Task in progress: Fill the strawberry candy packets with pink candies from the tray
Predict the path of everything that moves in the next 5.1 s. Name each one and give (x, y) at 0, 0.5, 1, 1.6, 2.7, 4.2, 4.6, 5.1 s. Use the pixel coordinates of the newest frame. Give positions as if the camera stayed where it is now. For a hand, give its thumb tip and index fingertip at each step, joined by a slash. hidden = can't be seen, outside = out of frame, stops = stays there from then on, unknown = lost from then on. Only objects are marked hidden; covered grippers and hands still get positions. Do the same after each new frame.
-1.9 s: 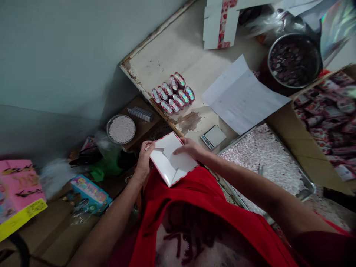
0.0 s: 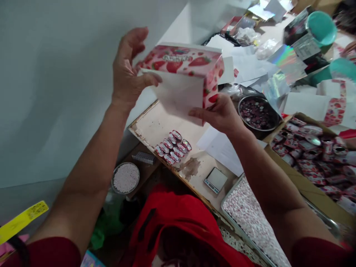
pink strawberry display box: (182, 80) (190, 112) (189, 110) stops
bunch of four strawberry candy packets: (180, 141) (180, 141) (180, 141) (179, 141) (189, 113) (188, 108) stops
bunch of four strawberry candy packets: (171, 150) (171, 150) (171, 150) (171, 150) (171, 150) (176, 149) (179, 146) (189, 110)
left hand: (154, 71)/(142, 49) (153, 150)/(166, 144) (161, 154)/(168, 146) (172, 136)/(183, 136) (185, 112)/(189, 105) (170, 147)/(175, 142) (172, 149)/(177, 141) (185, 115)/(183, 104)
right hand: (188, 116)/(188, 112) (185, 125)/(182, 119) (183, 150)/(183, 138) (183, 145)/(185, 139) (190, 114)/(189, 109) (187, 153)/(189, 144) (186, 151)/(190, 142) (192, 117)/(196, 106)

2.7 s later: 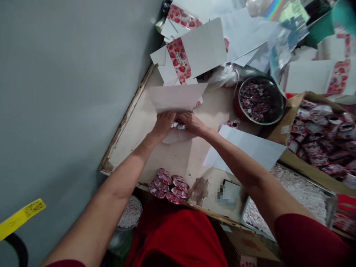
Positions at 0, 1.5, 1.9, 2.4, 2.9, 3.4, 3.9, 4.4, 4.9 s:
pink strawberry display box: (179, 125) (179, 125) (179, 125) (179, 125) (179, 125) (179, 125) (174, 121) (174, 131) (173, 130)
bunch of four strawberry candy packets: (178, 123) (173, 114) stops
bunch of four strawberry candy packets: (172, 183) (178, 179) (180, 173) (180, 128) (176, 129) (174, 129) (173, 138) stops
left hand: (172, 126)/(175, 114) (169, 182)/(174, 172) (173, 182)/(176, 169) (176, 136)/(169, 121) (169, 134)/(173, 122) (167, 135)/(170, 121) (162, 122)/(153, 113) (161, 133)/(156, 122) (159, 127)/(156, 120)
right hand: (181, 127)/(177, 120) (192, 179)/(191, 166) (190, 177)/(191, 165) (187, 136)/(190, 120) (184, 133)/(175, 121) (184, 133)/(175, 122) unknown

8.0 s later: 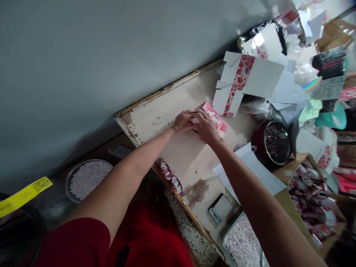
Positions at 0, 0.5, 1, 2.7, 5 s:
pink strawberry display box: (210, 121) (211, 123) (212, 121) outside hidden
right hand: (197, 123)/(191, 118) (198, 124)/(193, 108) (209, 136)/(208, 121) outside unknown

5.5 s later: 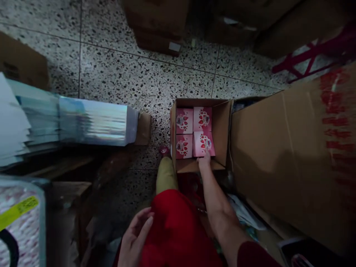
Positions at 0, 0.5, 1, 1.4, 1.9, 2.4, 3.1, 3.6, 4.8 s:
left hand: (151, 218)/(148, 210) (186, 176)/(182, 173) (183, 175)/(183, 173) (189, 155)/(194, 157) (190, 153)/(194, 153) (194, 166)/(195, 160) outside outside outside

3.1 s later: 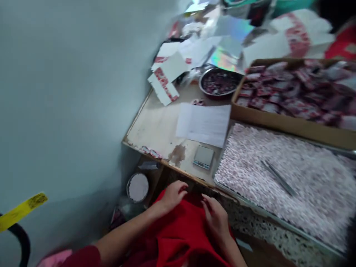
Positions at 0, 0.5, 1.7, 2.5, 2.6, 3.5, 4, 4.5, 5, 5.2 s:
pair of strawberry candy packets: (151, 152) (149, 150) (129, 136) stops
white sheet with holographic backing: (203, 124) (203, 124) (203, 124) (194, 95) (210, 66) (214, 48) stops
flat strawberry box blank: (167, 75) (167, 75) (167, 75) (165, 79) (167, 76) (178, 58) stops
strawberry candy packet: hidden hidden hidden hidden hidden (193, 96) (196, 98) (206, 151) stops
metal tray of pink candies: (284, 178) (284, 178) (284, 178) (284, 178) (284, 178) (284, 178) (284, 178) (275, 165) (267, 161) (272, 166)
narrow metal scoop: (279, 178) (279, 178) (279, 178) (279, 178) (279, 178) (279, 178) (279, 178) (279, 178) (279, 178) (276, 169)
left hand: (184, 192)/(187, 187) (145, 151)/(149, 149) (142, 132)/(143, 128) (156, 89)/(154, 90) (158, 83)/(156, 84) (170, 79)/(170, 78) (199, 102)/(197, 95) (194, 134)/(194, 130) (194, 144)/(196, 141) (204, 149)/(207, 145)
right hand: (205, 202)/(201, 195) (155, 156)/(153, 151) (178, 115)/(179, 108) (201, 72)/(204, 77) (217, 42)/(219, 45) (236, 66)/(237, 68) (217, 125)/(226, 120) (252, 182)/(251, 182) (249, 189)/(246, 184) (290, 183)/(288, 180)

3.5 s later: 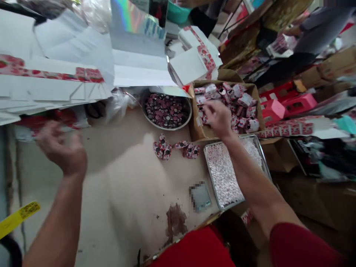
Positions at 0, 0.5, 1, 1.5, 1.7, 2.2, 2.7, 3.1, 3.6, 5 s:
strawberry candy packet: (160, 151) (164, 149) (208, 199) (208, 199) (208, 199) hidden hidden hidden hidden hidden
metal tray of pink candies: (236, 171) (236, 171) (242, 166) (244, 172) stops
narrow metal scoop: (241, 170) (241, 170) (241, 170) (241, 170) (241, 168) (241, 168) (270, 171) (272, 165) (271, 157) (271, 157)
cardboard box of strawberry packets: (227, 109) (227, 109) (227, 109) (227, 109) (227, 109) (227, 109) (227, 109) (227, 109) (229, 111) (243, 95)
left hand: (88, 136)/(83, 130) (168, 150)/(160, 141) (187, 193)/(184, 186) (192, 201)/(190, 194) (203, 197)/(203, 190) (226, 163)/(224, 160) (257, 127)/(257, 117) (239, 109)/(239, 102) (196, 109)/(191, 106) (200, 95)/(198, 94)
right hand: (206, 108)/(204, 106) (206, 169)/(208, 157) (252, 198)/(246, 195) (255, 207)/(247, 201) (259, 178)/(252, 173) (257, 171)/(250, 170) (281, 173)/(273, 172) (278, 168)/(270, 167) (256, 115)/(253, 115) (270, 113)/(263, 111)

